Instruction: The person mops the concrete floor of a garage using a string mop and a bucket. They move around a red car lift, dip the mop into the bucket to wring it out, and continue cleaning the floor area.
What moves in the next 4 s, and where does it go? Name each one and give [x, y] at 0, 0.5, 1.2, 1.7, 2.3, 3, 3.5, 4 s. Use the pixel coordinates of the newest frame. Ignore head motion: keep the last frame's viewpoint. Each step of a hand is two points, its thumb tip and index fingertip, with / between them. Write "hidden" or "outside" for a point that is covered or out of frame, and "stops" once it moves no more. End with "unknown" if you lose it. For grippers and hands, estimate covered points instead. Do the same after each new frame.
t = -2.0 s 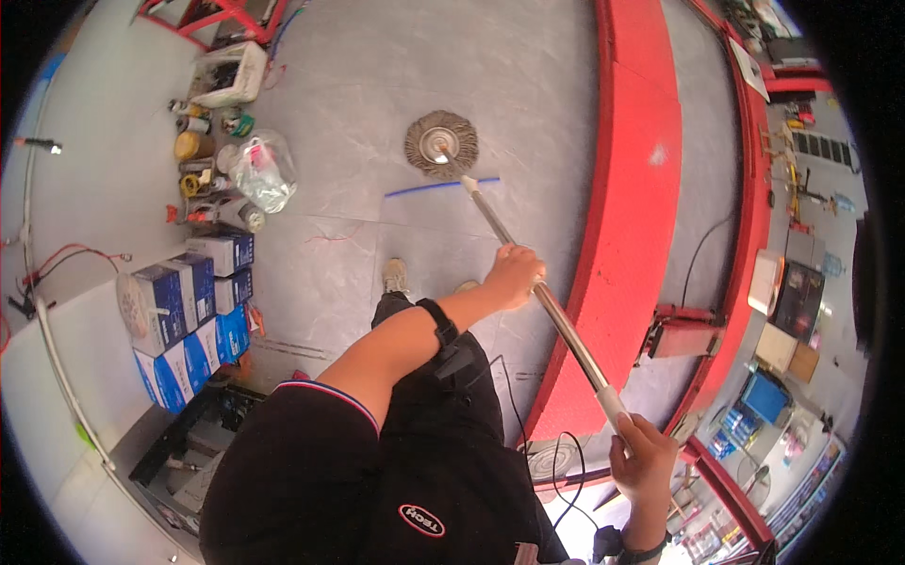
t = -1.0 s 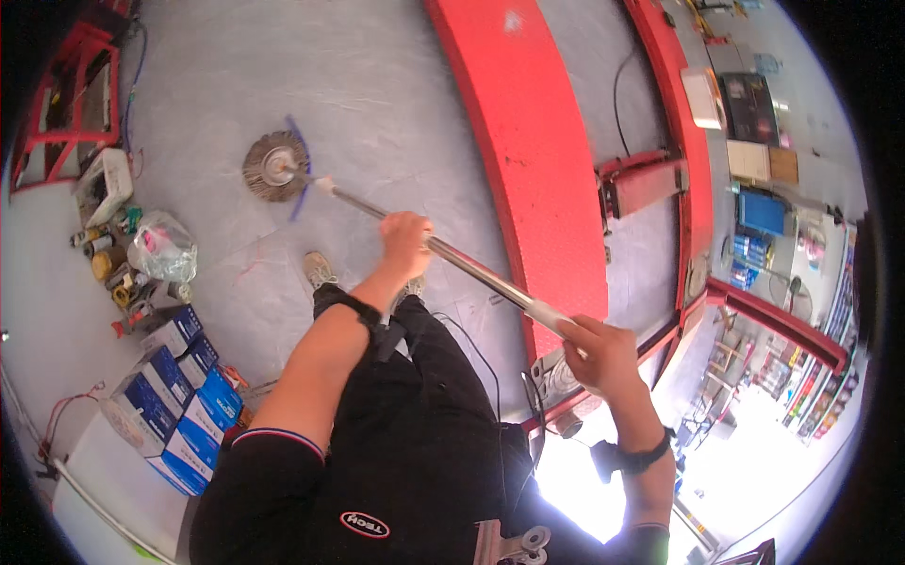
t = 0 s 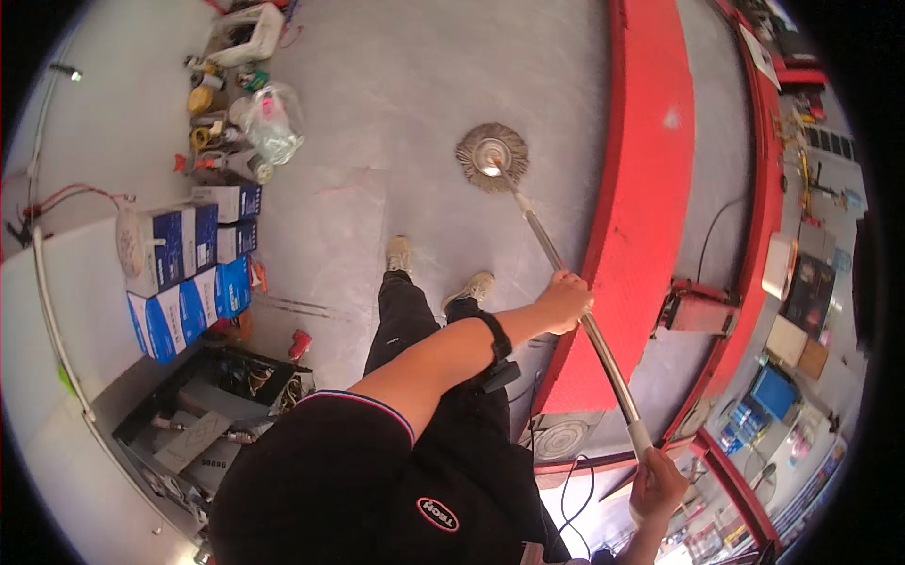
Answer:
string spin mop with metal handle: [549, 250] [357, 205] [549, 321] [597, 370] [372, 296] [428, 347] [583, 419] [517, 394]
left hand: [576, 313]/[582, 310] [407, 233]/[409, 223] [552, 356]/[561, 352] [587, 402]/[595, 401] [425, 310]/[430, 305] [445, 343]/[449, 338] [578, 446]/[585, 443] [542, 431]/[550, 427]
right hand: [646, 464]/[650, 452] [506, 367]/[495, 340] [596, 487]/[603, 479] [594, 528]/[600, 519] [515, 460]/[506, 448] [528, 470]/[526, 462] [584, 554]/[590, 548] [586, 548]/[589, 545]

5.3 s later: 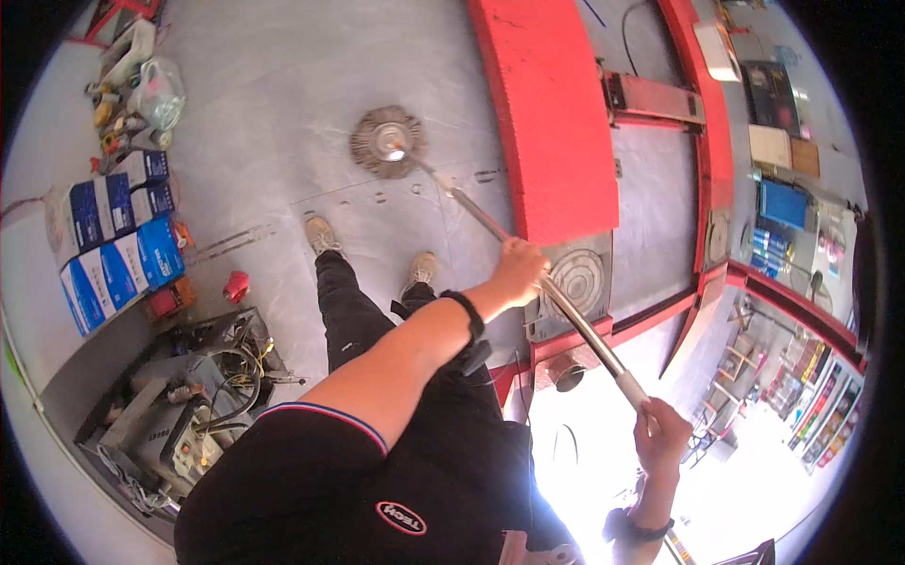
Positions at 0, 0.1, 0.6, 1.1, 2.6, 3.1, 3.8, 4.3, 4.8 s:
string spin mop with metal handle: [496, 230] [537, 246] [522, 254] [279, 262] [554, 337] [398, 376] [309, 422] [470, 403] [537, 399]
left hand: [533, 280]/[543, 273] [566, 300]/[574, 291] [563, 305]/[574, 296] [349, 265]/[346, 257] [565, 364]/[573, 360] [455, 376]/[459, 371] [361, 392]/[358, 392] [502, 399]/[506, 395] [551, 409]/[556, 407]
right hand: [644, 410]/[647, 406] [650, 438]/[654, 431] [669, 436]/[672, 430] [484, 361]/[468, 351] [615, 504]/[618, 496] [558, 528]/[553, 525] [452, 530]/[441, 526] [576, 528]/[578, 531] [599, 535]/[601, 533]

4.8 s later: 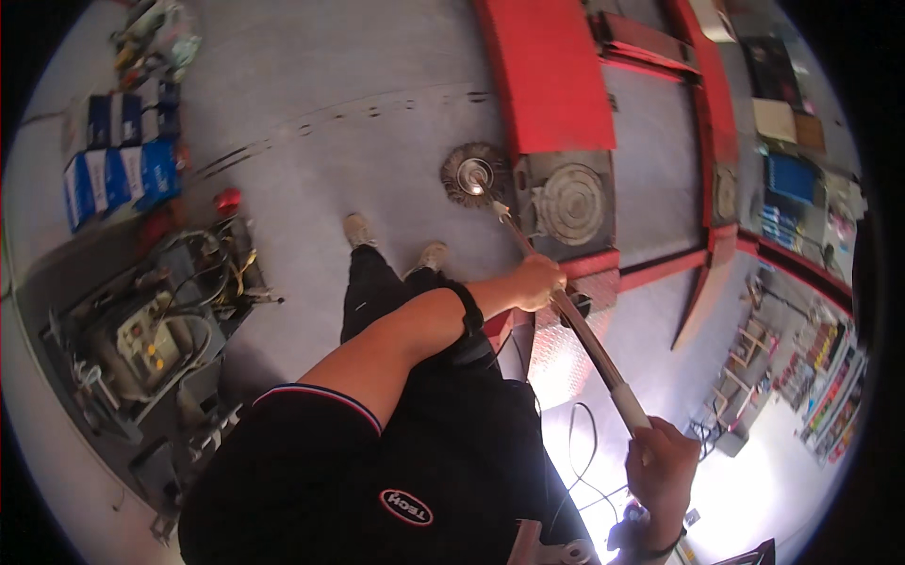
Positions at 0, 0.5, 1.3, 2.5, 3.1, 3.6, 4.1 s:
string spin mop with metal handle: [525, 246] [365, 247] [271, 281] [231, 180] [214, 188] [205, 196] [340, 166]
left hand: [549, 294]/[556, 293] [433, 273]/[437, 262] [348, 272]/[341, 267] [297, 165]/[297, 157] [273, 178]/[276, 169] [256, 195]/[255, 186] [410, 193]/[414, 185]
right hand: [635, 443]/[639, 437] [586, 386]/[578, 380] [399, 333]/[386, 323] [358, 188]/[324, 155] [330, 187]/[298, 166] [304, 222]/[284, 200] [518, 308]/[513, 268]

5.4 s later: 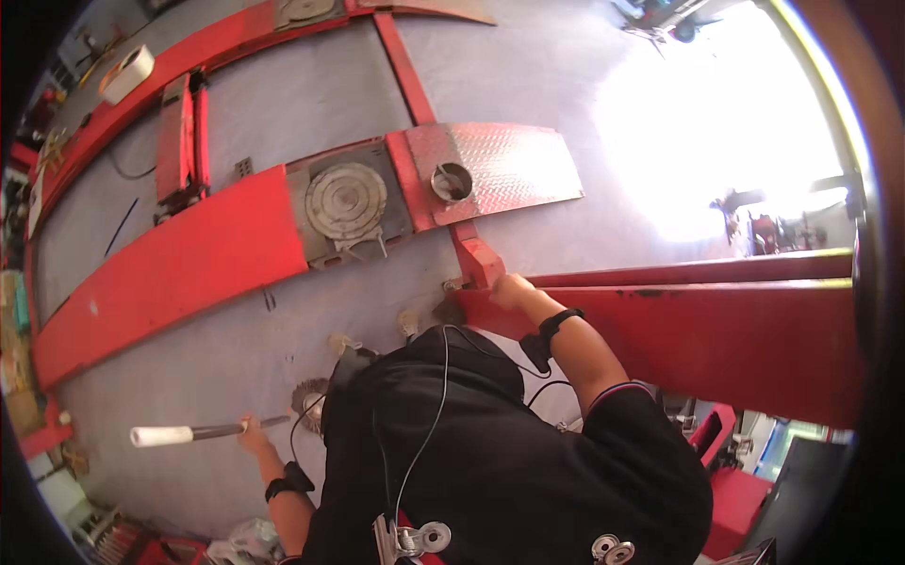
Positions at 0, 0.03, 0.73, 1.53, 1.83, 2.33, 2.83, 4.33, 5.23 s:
string spin mop with metal handle: [240, 428] [236, 424] [162, 438] [12, 331] hidden hidden hidden hidden hidden
left hand: [252, 419]/[247, 417] [246, 417]/[241, 416] [126, 452]/[125, 450] unknown
right hand: [492, 300]/[496, 299] [493, 303]/[498, 301] [404, 266]/[414, 262] [256, 177]/[269, 181] [225, 139]/[235, 143] [222, 175]/[231, 182] [212, 97]/[219, 101] outside outside

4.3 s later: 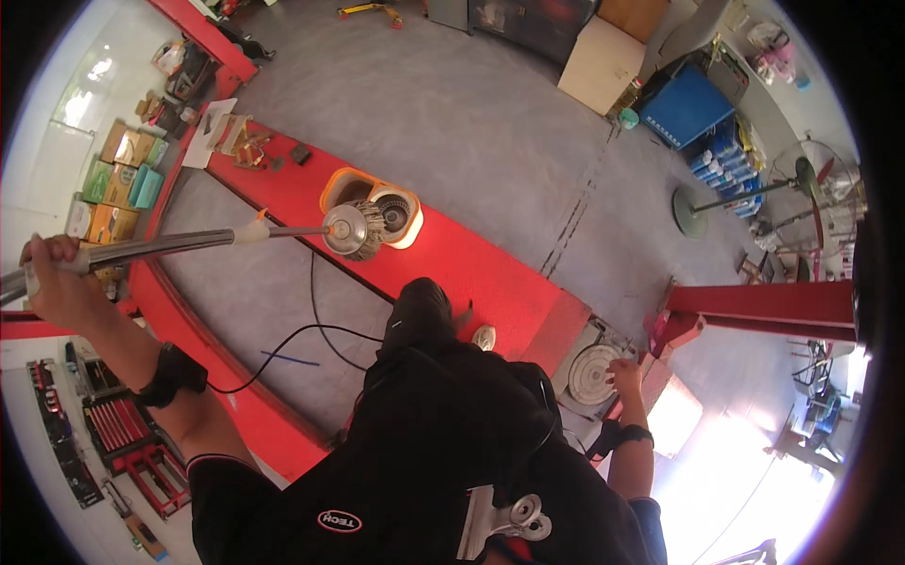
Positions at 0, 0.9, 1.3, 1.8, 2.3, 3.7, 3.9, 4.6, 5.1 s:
string spin mop with metal handle: [177, 243] [243, 124] [276, 150] [271, 133] [291, 156] [262, 89] [281, 116] [244, 92] [259, 100]
left hand: [41, 240]/[45, 246] [220, 97]/[218, 104] [274, 132]/[272, 142] [260, 119]/[258, 125] [288, 145]/[290, 151] [507, 143]/[514, 144] [476, 150]/[482, 152] [481, 166]/[485, 166] [484, 161]/[488, 163]
right hand: [612, 366]/[607, 365] [609, 284]/[604, 291] [622, 273]/[622, 279] [620, 196]/[618, 200] [471, 59]/[474, 60] [177, 90]/[167, 102] [225, 134]/[224, 132] [146, 60]/[152, 66] unknown

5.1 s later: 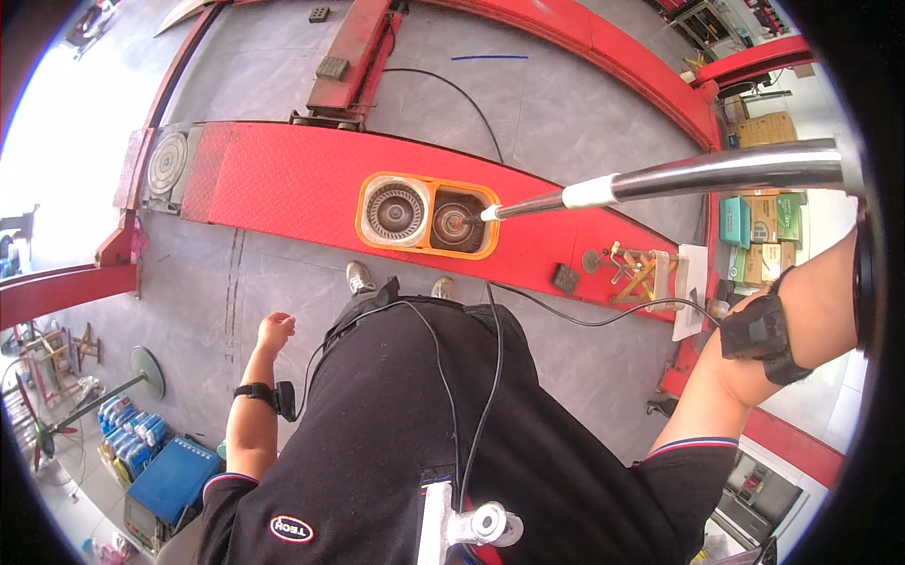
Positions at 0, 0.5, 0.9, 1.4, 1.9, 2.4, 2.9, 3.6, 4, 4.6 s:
string spin mop with metal handle: [623, 184] [570, 183] [532, 184] [594, 196] [562, 203] [526, 191] [601, 222] [506, 193] [591, 202] [546, 197]
left hand: [293, 319]/[292, 320] [297, 317]/[296, 316] [295, 330]/[294, 330] [301, 316]/[300, 317] [309, 311]/[307, 314] [313, 300]/[309, 303] [314, 308]/[312, 311] [335, 328]/[332, 329] [321, 343]/[321, 351] [306, 318]/[308, 320]

